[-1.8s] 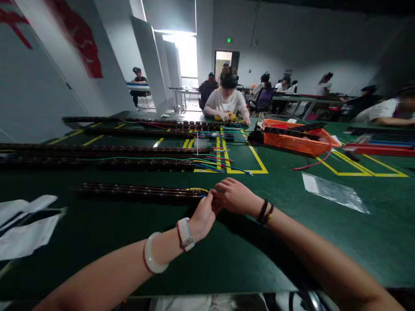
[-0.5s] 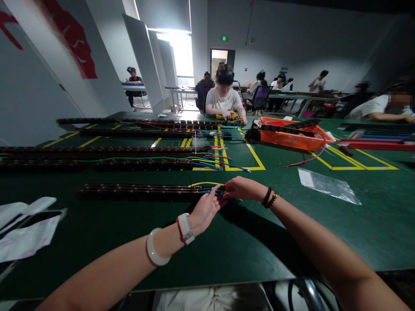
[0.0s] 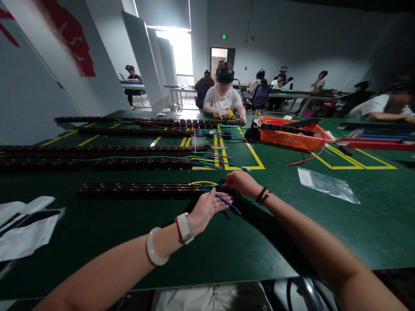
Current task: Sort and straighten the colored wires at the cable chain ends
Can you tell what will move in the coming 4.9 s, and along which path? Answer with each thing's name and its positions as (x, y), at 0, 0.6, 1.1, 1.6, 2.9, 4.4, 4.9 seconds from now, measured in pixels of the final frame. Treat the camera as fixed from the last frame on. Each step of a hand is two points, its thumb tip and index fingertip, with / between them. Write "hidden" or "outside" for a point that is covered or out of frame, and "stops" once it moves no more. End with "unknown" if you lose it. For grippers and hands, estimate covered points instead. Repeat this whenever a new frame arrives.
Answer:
left hand: (217, 187)/(227, 196) (222, 189)/(231, 207) (247, 252)/(232, 256) (245, 249)/(231, 253) (225, 190)/(236, 214) (216, 190)/(221, 194) (216, 188)/(224, 192)
right hand: (225, 185)/(229, 185) (224, 194)/(234, 200) (219, 193)/(229, 191) (215, 194)/(216, 192) (216, 192)/(218, 194) (220, 186)/(221, 184) (227, 197)/(231, 198)

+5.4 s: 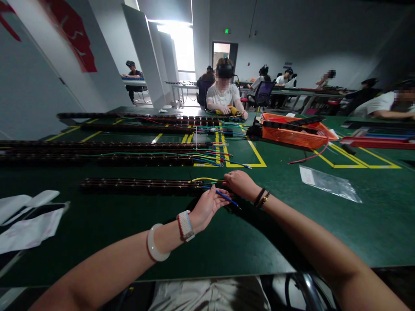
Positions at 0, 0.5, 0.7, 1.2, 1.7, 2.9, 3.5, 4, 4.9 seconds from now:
left hand: (218, 185)/(225, 191) (215, 185)/(225, 190) (215, 186)/(225, 190) (216, 186)/(224, 189) (227, 189)/(233, 205) (219, 186)/(227, 189) (219, 187)/(220, 189) (217, 184)/(223, 189) (218, 186)/(225, 188)
right hand: (224, 183)/(228, 182) (229, 185)/(227, 186) (229, 188)/(227, 187) (224, 195)/(231, 194) (225, 190)/(234, 195) (216, 188)/(221, 189) (219, 191)/(219, 192) (223, 194)/(229, 189) (220, 183)/(224, 179)

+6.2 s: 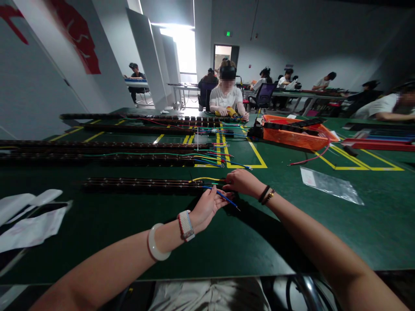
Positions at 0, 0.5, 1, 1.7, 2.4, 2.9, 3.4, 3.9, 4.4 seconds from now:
bundle of colored wires: (213, 186) (213, 185) (212, 184) (209, 183) (207, 184) (205, 186) (208, 186) stops
left hand: (217, 186)/(222, 191) (216, 185)/(221, 191) (221, 186)/(230, 195) (232, 191)/(237, 209) (216, 184)/(226, 189) (216, 185)/(221, 186) (216, 183)/(222, 189) (218, 186)/(223, 190) (219, 185)/(226, 190)
right hand: (224, 187)/(229, 184) (224, 197)/(234, 198) (226, 188)/(234, 192) (218, 191)/(218, 177) (218, 188)/(219, 188) (218, 195)/(213, 187) (221, 188)/(224, 190) (219, 181)/(222, 182) (224, 195)/(230, 192)

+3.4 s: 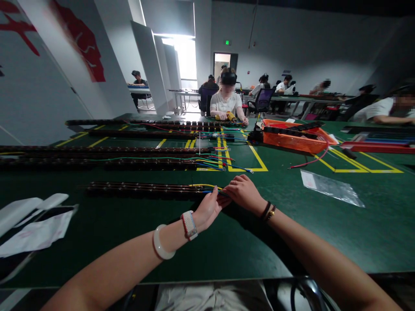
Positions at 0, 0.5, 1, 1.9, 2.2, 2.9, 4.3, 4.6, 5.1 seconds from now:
left hand: (218, 186)/(225, 192) (220, 188)/(225, 193) (221, 188)/(228, 193) (221, 189)/(229, 196) (222, 190)/(228, 194) (222, 191)/(230, 195) (227, 193)/(234, 199) (220, 189)/(226, 190) (221, 190)/(225, 190)
right hand: (224, 191)/(226, 193) (221, 184)/(224, 185) (227, 197)/(232, 195) (226, 187)/(230, 187) (226, 190)/(236, 192) (227, 192)/(233, 194) (223, 191)/(226, 192) (222, 190)/(223, 190) (222, 201)/(216, 191)

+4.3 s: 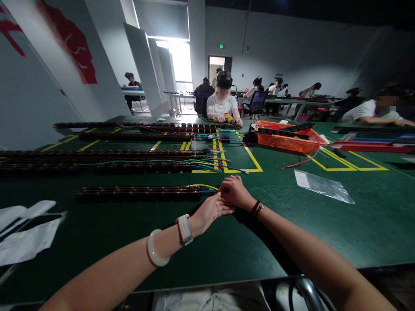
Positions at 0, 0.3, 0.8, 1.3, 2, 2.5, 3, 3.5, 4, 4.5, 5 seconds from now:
left hand: (222, 194)/(230, 200) (216, 190)/(222, 192) (217, 192)/(221, 192) (217, 189)/(223, 192) (217, 191)/(221, 194) (217, 191)/(223, 193) (217, 189)/(224, 197) (217, 189)/(224, 196) (217, 190)/(223, 194) (229, 196)/(232, 210) (231, 198)/(232, 211)
right hand: (219, 192)/(222, 194) (218, 192)/(219, 192) (218, 203)/(212, 193) (221, 193)/(223, 194) (215, 183)/(217, 183) (226, 199)/(234, 201) (226, 188)/(229, 188) (223, 192)/(227, 188) (226, 199)/(232, 202) (224, 195)/(233, 198) (216, 199)/(212, 180)

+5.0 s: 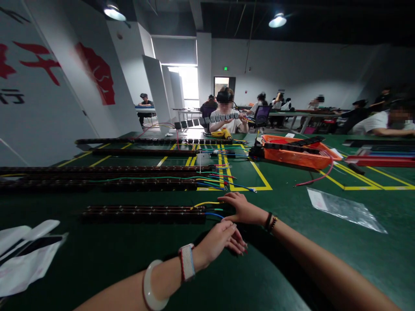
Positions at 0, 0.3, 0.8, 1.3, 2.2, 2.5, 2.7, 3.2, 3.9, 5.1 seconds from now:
left hand: (240, 223)/(241, 238) (239, 223)/(240, 237) (223, 211)/(231, 213) (222, 215)/(223, 214) (223, 211)/(228, 213) (223, 211)/(228, 215) (224, 212)/(228, 216) (225, 212)/(230, 213) (223, 211)/(229, 218) (241, 226)/(246, 244)
right hand: (222, 222)/(218, 200) (221, 220)/(224, 213) (222, 213)/(227, 216) (223, 221)/(222, 219) (230, 211)/(234, 212) (227, 203)/(230, 203) (227, 204)/(230, 204) (230, 218)/(236, 218) (226, 208)/(232, 207) (230, 219)/(241, 225)

